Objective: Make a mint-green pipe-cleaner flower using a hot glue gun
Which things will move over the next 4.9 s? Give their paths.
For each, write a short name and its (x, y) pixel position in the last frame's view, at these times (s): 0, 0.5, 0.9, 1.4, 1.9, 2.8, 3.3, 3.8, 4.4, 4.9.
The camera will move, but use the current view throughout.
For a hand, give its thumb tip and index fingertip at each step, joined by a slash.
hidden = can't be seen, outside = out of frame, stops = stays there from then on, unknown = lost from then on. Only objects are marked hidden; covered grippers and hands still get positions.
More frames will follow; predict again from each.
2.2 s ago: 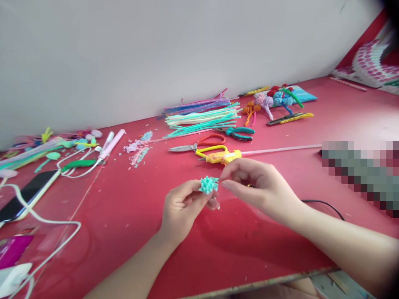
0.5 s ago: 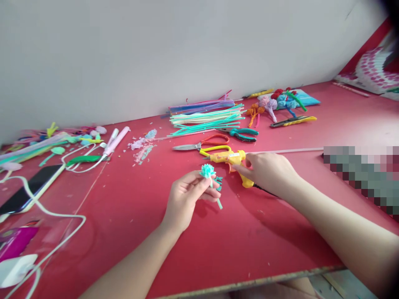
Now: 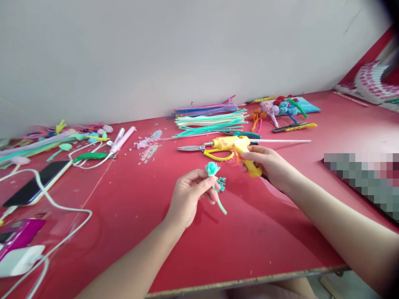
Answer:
mint-green pipe-cleaner flower with stem: (212, 172) (207, 167) (199, 164) (198, 164) (198, 165) (198, 164) (198, 165) (195, 162) (195, 163) (197, 165)
yellow hot glue gun: (236, 146) (246, 143) (244, 160) (243, 168) (241, 169) (242, 170) (241, 170) (238, 171) (235, 160) (233, 158)
left hand: (216, 179)/(216, 184) (209, 173)/(212, 175) (203, 170)/(203, 173) (202, 169)/(200, 175) (202, 171)/(201, 175) (202, 172)/(201, 175) (201, 170)/(201, 175) (200, 169)/(198, 173) (197, 170)/(199, 172) (200, 170)/(201, 175)
right hand: (241, 155)/(244, 158) (245, 163)/(242, 159) (237, 175)/(233, 175) (235, 177)/(236, 186) (234, 180)/(228, 178) (233, 178)/(230, 179) (232, 178)/(228, 179) (231, 179)/(233, 183) (236, 167)/(250, 173) (220, 179)/(220, 183)

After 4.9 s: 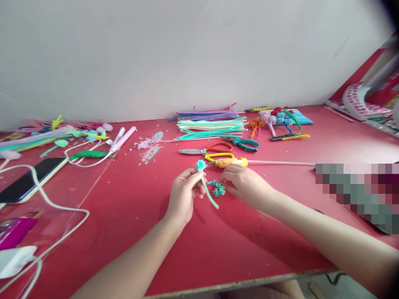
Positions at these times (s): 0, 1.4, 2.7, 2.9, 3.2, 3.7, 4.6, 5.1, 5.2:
mint-green pipe-cleaner flower with stem: (201, 168) (219, 181) (221, 181) (220, 180) (217, 182) (221, 190) (221, 191) (221, 188) (218, 184)
left hand: (204, 173)/(203, 177) (219, 186)/(217, 193) (220, 189)/(220, 196) (218, 189)/(221, 191) (210, 188)/(218, 189) (209, 195)/(220, 192) (209, 196)/(219, 192) (210, 194)/(220, 191) (211, 191)/(219, 190)
right hand: (221, 182)/(220, 186) (229, 181)/(231, 184) (234, 182)/(231, 186) (238, 183)/(237, 184) (229, 188)/(228, 189) (232, 198)/(232, 196) (231, 196)/(232, 197) (231, 192)/(230, 196) (231, 186)/(233, 194)

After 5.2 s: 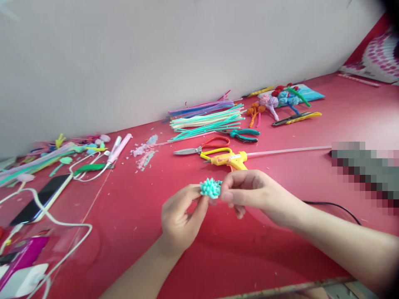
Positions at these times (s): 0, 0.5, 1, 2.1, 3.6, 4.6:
mint-green pipe-cleaner flower with stem: (210, 189) (202, 173) (197, 169) (190, 169) (184, 167) (196, 171)
yellow hot glue gun: (232, 159) (232, 159) (236, 149) (236, 166) (233, 170) (228, 162)
left hand: (204, 197)/(211, 196) (204, 180)/(208, 181) (200, 177)/(206, 175) (196, 176)/(198, 180) (192, 174)/(191, 179) (200, 177)/(204, 182)
right hand: (221, 193)/(227, 200) (234, 166)/(253, 173) (241, 154)/(239, 158) (228, 174)/(241, 187) (226, 179)/(233, 183) (224, 187)/(225, 190)

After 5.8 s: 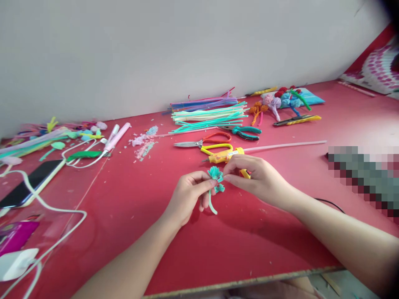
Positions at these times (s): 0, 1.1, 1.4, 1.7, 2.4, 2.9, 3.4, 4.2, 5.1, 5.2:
mint-green pipe-cleaner flower with stem: (214, 175) (217, 178) (215, 178) (216, 185) (216, 188) (211, 188) (214, 190) (217, 178) stops
left hand: (217, 181)/(214, 191) (221, 185)/(216, 197) (215, 188)/(215, 195) (212, 195)/(219, 201) (211, 196)/(219, 196) (206, 192)/(213, 190) (205, 193)/(216, 189) (220, 184)/(220, 193) (224, 187)/(222, 195) (223, 186)/(222, 195)
right hand: (227, 177)/(227, 182) (228, 176)/(228, 181) (233, 181)/(228, 182) (232, 193)/(226, 192) (232, 193)/(227, 195) (226, 193)/(227, 196) (223, 190)/(225, 197) (229, 176)/(226, 175) (228, 180)/(229, 182) (228, 180)/(229, 183)

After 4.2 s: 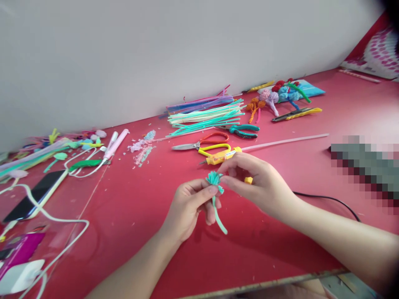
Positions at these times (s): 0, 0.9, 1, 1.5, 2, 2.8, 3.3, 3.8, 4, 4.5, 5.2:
mint-green pipe-cleaner flower with stem: (214, 181) (215, 182) (215, 182) (214, 183) (214, 182) (213, 189) (213, 192) (212, 194) (211, 202) (213, 208) (212, 204)
left hand: (217, 187)/(217, 196) (221, 190)/(220, 198) (221, 190)/(220, 198) (216, 189)/(213, 203) (216, 189)/(213, 203) (211, 200)/(215, 208) (212, 203)/(215, 214) (210, 204)/(215, 209) (210, 208)/(216, 210) (210, 213)/(218, 215) (209, 210)/(218, 213)
right hand: (225, 179)/(223, 178) (225, 182)/(226, 185) (225, 182)/(226, 185) (225, 185)/(224, 187) (224, 186)/(224, 185) (227, 198)/(224, 196) (227, 200)/(224, 198) (229, 201)/(224, 200) (230, 205)/(227, 207) (233, 213)/(226, 216) (232, 209)/(226, 212)

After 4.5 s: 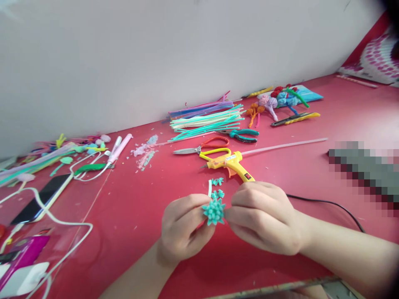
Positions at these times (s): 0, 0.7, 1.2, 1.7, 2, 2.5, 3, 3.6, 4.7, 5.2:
mint-green pipe-cleaner flower with stem: (214, 212) (213, 208) (208, 189) (215, 186) (215, 187) (216, 187) (216, 189) (214, 190) (212, 195) (212, 191)
left hand: (211, 217)/(219, 218) (210, 214)/(218, 217) (210, 200)/(216, 199) (218, 197)/(222, 202) (217, 198)/(222, 201) (218, 197)/(222, 205) (218, 200)/(222, 205) (218, 200)/(221, 206) (205, 199)/(213, 197) (207, 197)/(212, 201)
right hand: (233, 216)/(226, 219) (232, 213)/(226, 215) (224, 198)/(229, 193) (214, 194)/(223, 184) (215, 195)/(224, 183) (215, 195)/(225, 185) (226, 196)/(229, 181) (229, 196)/(223, 194) (228, 183)/(243, 200) (231, 172)/(235, 175)

